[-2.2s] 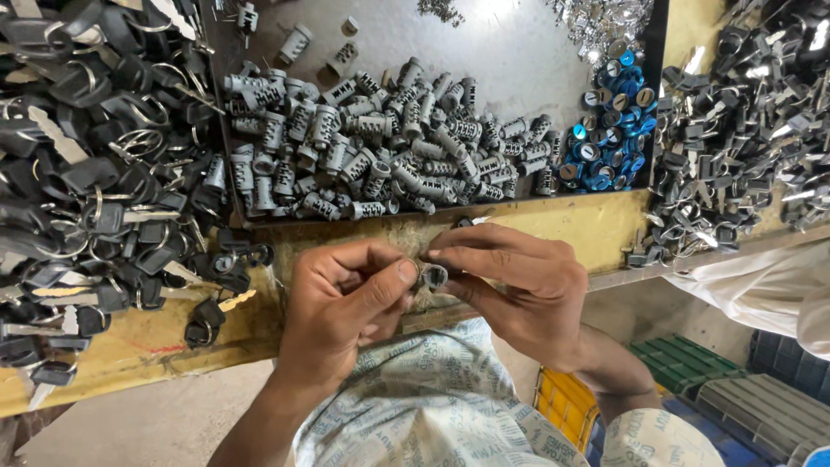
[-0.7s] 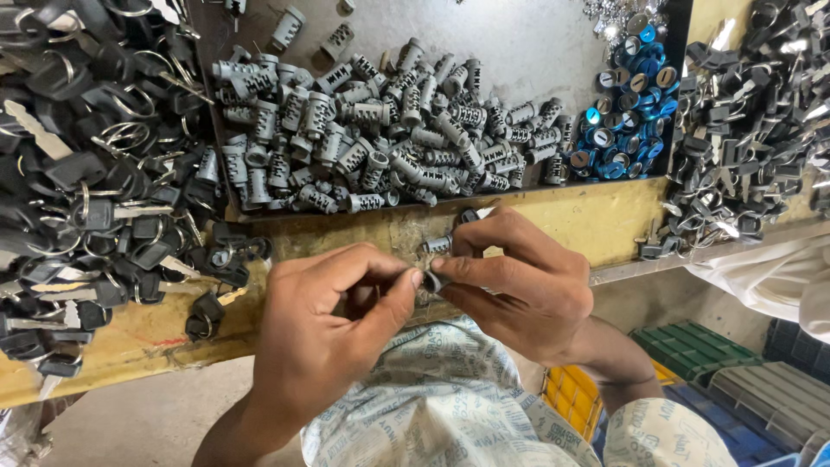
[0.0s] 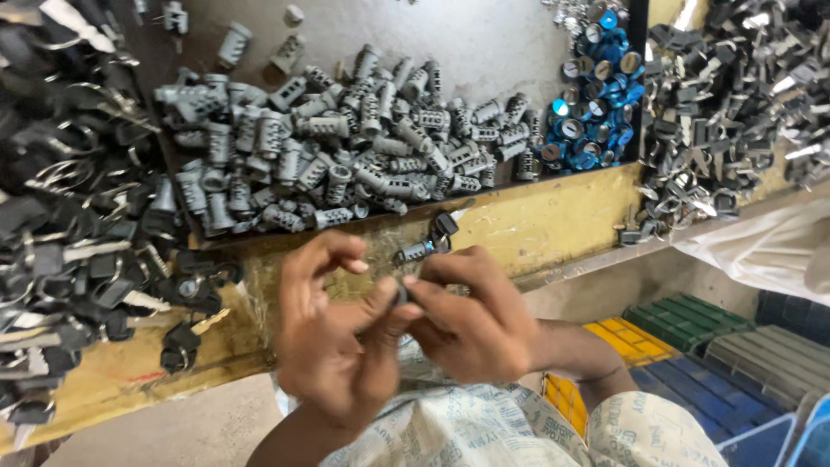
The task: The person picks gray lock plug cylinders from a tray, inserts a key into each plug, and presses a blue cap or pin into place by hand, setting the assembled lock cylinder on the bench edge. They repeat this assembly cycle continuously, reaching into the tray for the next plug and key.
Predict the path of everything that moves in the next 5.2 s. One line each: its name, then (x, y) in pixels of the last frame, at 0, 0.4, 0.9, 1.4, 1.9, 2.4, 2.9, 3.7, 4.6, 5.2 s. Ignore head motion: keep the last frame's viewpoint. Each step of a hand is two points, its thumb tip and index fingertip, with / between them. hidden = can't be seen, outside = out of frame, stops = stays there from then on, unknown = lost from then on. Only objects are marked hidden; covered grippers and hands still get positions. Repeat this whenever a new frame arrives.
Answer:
gray lock plug cylinder: (401, 293) (355, 275) (349, 273) (345, 269) (404, 275) (413, 335) (421, 321) (369, 272) (384, 301) (393, 319)
blue lock cap: hidden hidden (519, 41) (510, 44) (465, 186) (417, 336) (422, 317) (369, 268) (385, 300) (394, 319)
black key pair with lock plug: (434, 239) (434, 239) (434, 239) (434, 239) (434, 239) (434, 239) (434, 239) (425, 255) (387, 281) (414, 293)
left hand: (407, 307)/(386, 294) (352, 271)/(347, 260) (346, 269)/(339, 260) (340, 267)/(336, 258) (401, 271)/(400, 263) (419, 330)/(399, 315) (421, 318)/(430, 302) (376, 265)/(371, 248) (382, 295)/(388, 300) (385, 304)/(385, 328)
right hand: (396, 289)/(419, 273) (590, 86)/(596, 71) (526, 45)/(537, 51) (552, 36)/(543, 17) (519, 180)/(498, 179) (430, 343)/(420, 314) (429, 308)/(430, 307) (459, 288)/(440, 245) (404, 302)/(425, 299) (428, 336)/(429, 310)

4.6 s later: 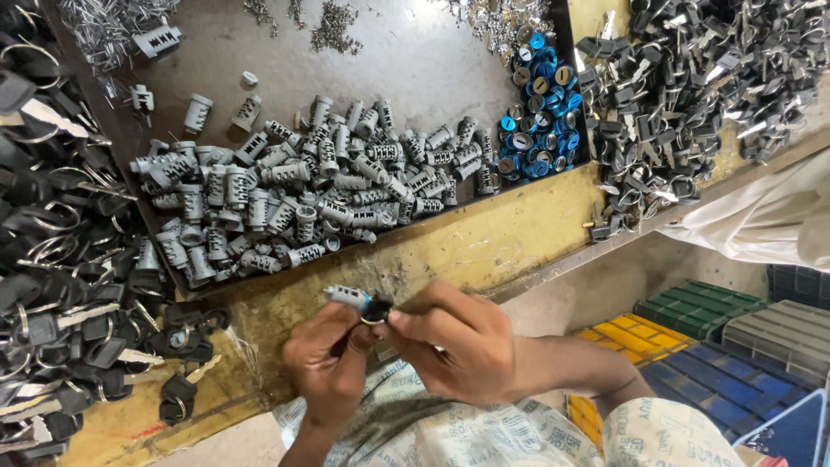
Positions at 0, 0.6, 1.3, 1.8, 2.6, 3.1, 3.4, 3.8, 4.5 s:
gray lock plug cylinder: (373, 327) (384, 343) hidden hidden hidden hidden hidden hidden hidden
blue lock cap: (374, 325) (386, 343) hidden hidden hidden hidden hidden hidden hidden
black key pair with lock plug: (367, 306) (393, 314) hidden hidden hidden hidden hidden hidden hidden
left hand: (370, 321)/(378, 325) (373, 329)/(379, 353) (374, 296)/(386, 327) (393, 318)/(397, 295) (367, 289)/(367, 284) (358, 296)/(366, 297) (372, 305)/(374, 302) stops
right hand: (389, 325)/(407, 318) (415, 354)/(412, 328) (431, 17)/(438, 11) (402, 303)/(393, 294) (433, 19)/(403, 20) (419, 87)/(412, 89) (407, 314)/(402, 307) (400, 310)/(393, 310) (398, 293)/(393, 284)

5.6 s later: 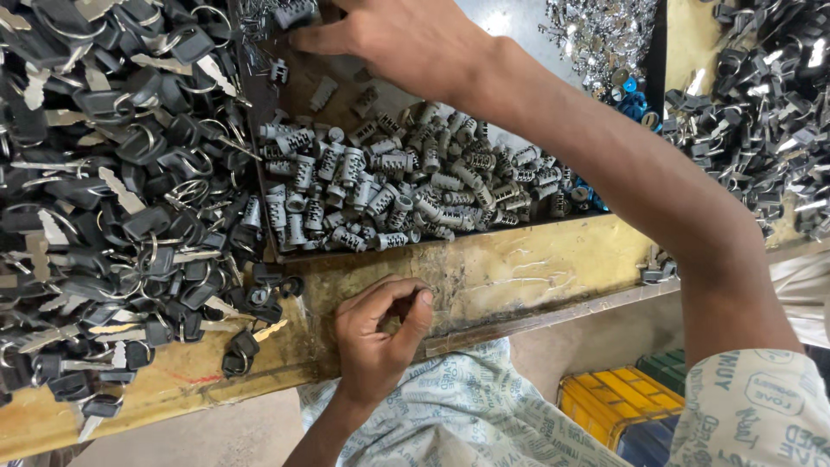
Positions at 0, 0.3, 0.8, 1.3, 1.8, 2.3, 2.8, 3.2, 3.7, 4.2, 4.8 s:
gray lock plug cylinder: (296, 12) (296, 12) (296, 12) (296, 12) (296, 12) (296, 12) (303, 31) (308, 44) (370, 151) (448, 287) (450, 289)
small metal shutter plate: hidden hidden (416, 311) (421, 314) (411, 286) (403, 293) (389, 284) (383, 281) (363, 280) (427, 291) (429, 288)
thin metal pin: hidden hidden (428, 317) (430, 319) hidden hidden hidden hidden hidden (430, 294) hidden
left hand: (425, 296)/(423, 292) (423, 293)/(425, 293) (405, 303)/(418, 306) (408, 315)/(421, 306) (407, 298)/(413, 292) (395, 305)/(402, 296) (386, 292)/(393, 294) (379, 292)/(390, 296) (358, 287)/(376, 293) (409, 291)/(429, 302) (424, 291)/(425, 301)
right hand: (352, 47)/(314, 37) (329, 37)/(323, 29) (427, 326)/(440, 306) (430, 315)/(452, 311) (433, 295)/(422, 278) (416, 298)/(404, 288) unknown

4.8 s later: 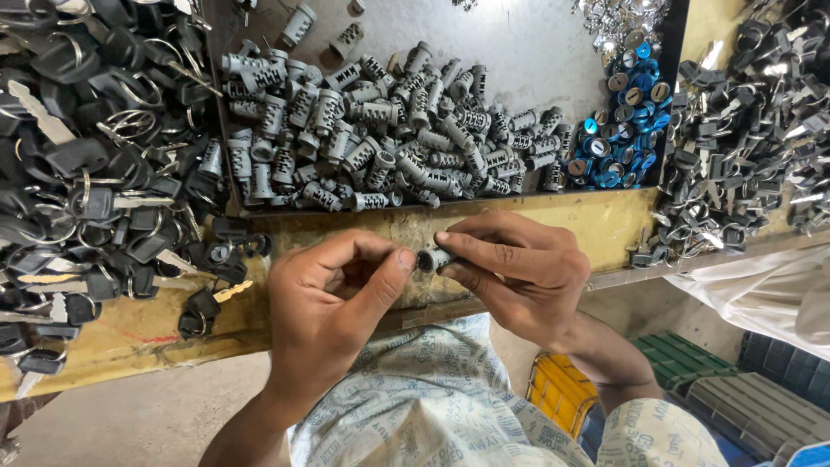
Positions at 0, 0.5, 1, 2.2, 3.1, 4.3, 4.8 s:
gray lock plug cylinder: (433, 259) (434, 266) (424, 277) (438, 275) (459, 265) (457, 279) (443, 280)
left hand: (406, 260)/(406, 270) (409, 259)/(397, 265) (423, 287)/(411, 264) (391, 272)/(392, 265) (418, 256)/(426, 268) (436, 285)/(435, 272) (440, 283)/(426, 278)
right hand: (448, 267)/(445, 236) (442, 279)/(444, 248) (443, 288)/(447, 275) (427, 294)/(432, 255) (449, 279)/(457, 244) (445, 295)/(461, 257) (439, 289)/(453, 270)

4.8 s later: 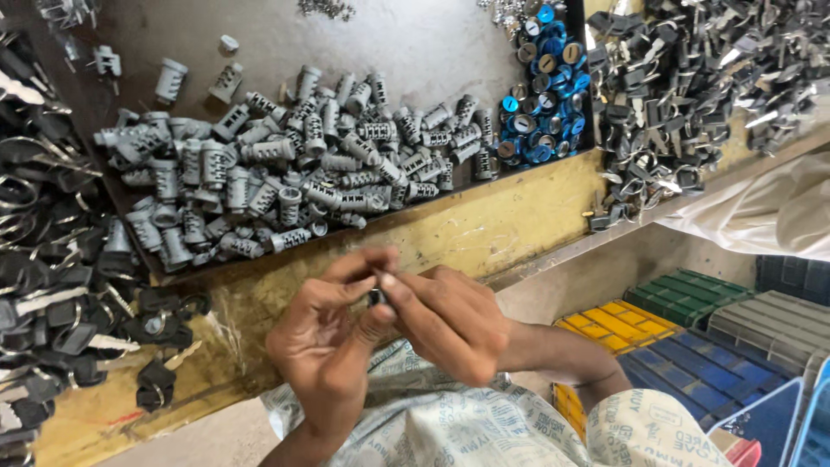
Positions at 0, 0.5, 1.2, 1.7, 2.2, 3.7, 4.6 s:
gray lock plug cylinder: (377, 297) (374, 283) (371, 287) (368, 282) (377, 339) (356, 289) (337, 321)
blue lock cap: hidden hidden (460, 51) (424, 184) (382, 339) (356, 286) (338, 319)
pair of black keys on a ring: hidden hidden hidden hidden hidden (672, 133) (364, 324)
left hand: (384, 297)/(370, 295) (364, 279)/(364, 272) (363, 279)/(359, 274) (361, 279)/(359, 273) (387, 337)/(368, 322) (357, 281)/(360, 268) (329, 321)/(333, 300)
right hand: (395, 299)/(400, 279) (535, 47)/(544, 42) (489, 37)/(509, 72) (445, 134)/(446, 129) (401, 348)/(387, 323) (649, 143)/(649, 149) (401, 335)/(370, 302)

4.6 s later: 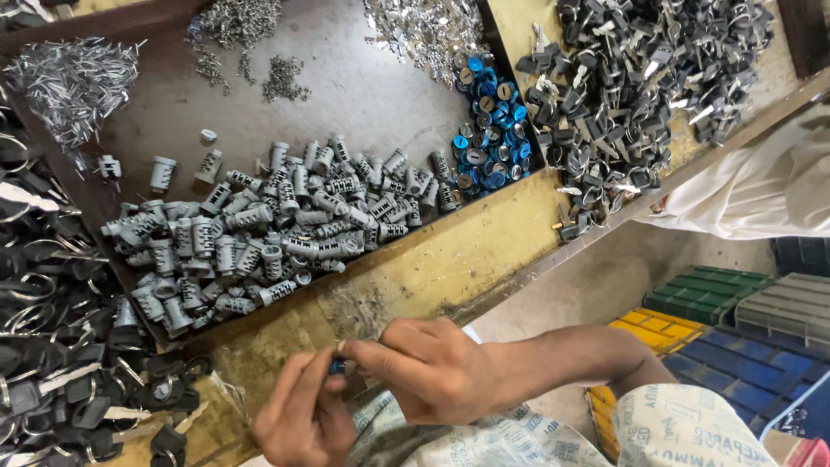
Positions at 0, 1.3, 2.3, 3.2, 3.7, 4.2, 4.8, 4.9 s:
gray lock plug cylinder: (337, 368) (375, 296) hidden hidden hidden hidden hidden hidden
pair of black keys on a ring: (355, 365) (402, 277) (384, 279) stops
left hand: (330, 369)/(330, 349) (388, 312)/(388, 279) (389, 296)/(380, 289) (383, 292)/(379, 274) (371, 303)/(384, 292) (375, 303)/(385, 298) (373, 299)/(388, 297) (360, 304)/(377, 300)
right hand: (396, 371)/(359, 342) (432, 105)/(426, 95) (410, 88)/(410, 74) (425, 171)/(424, 167) (404, 316)/(385, 288) (405, 304)/(392, 285) (398, 305)/(393, 288) (395, 289)/(397, 278)

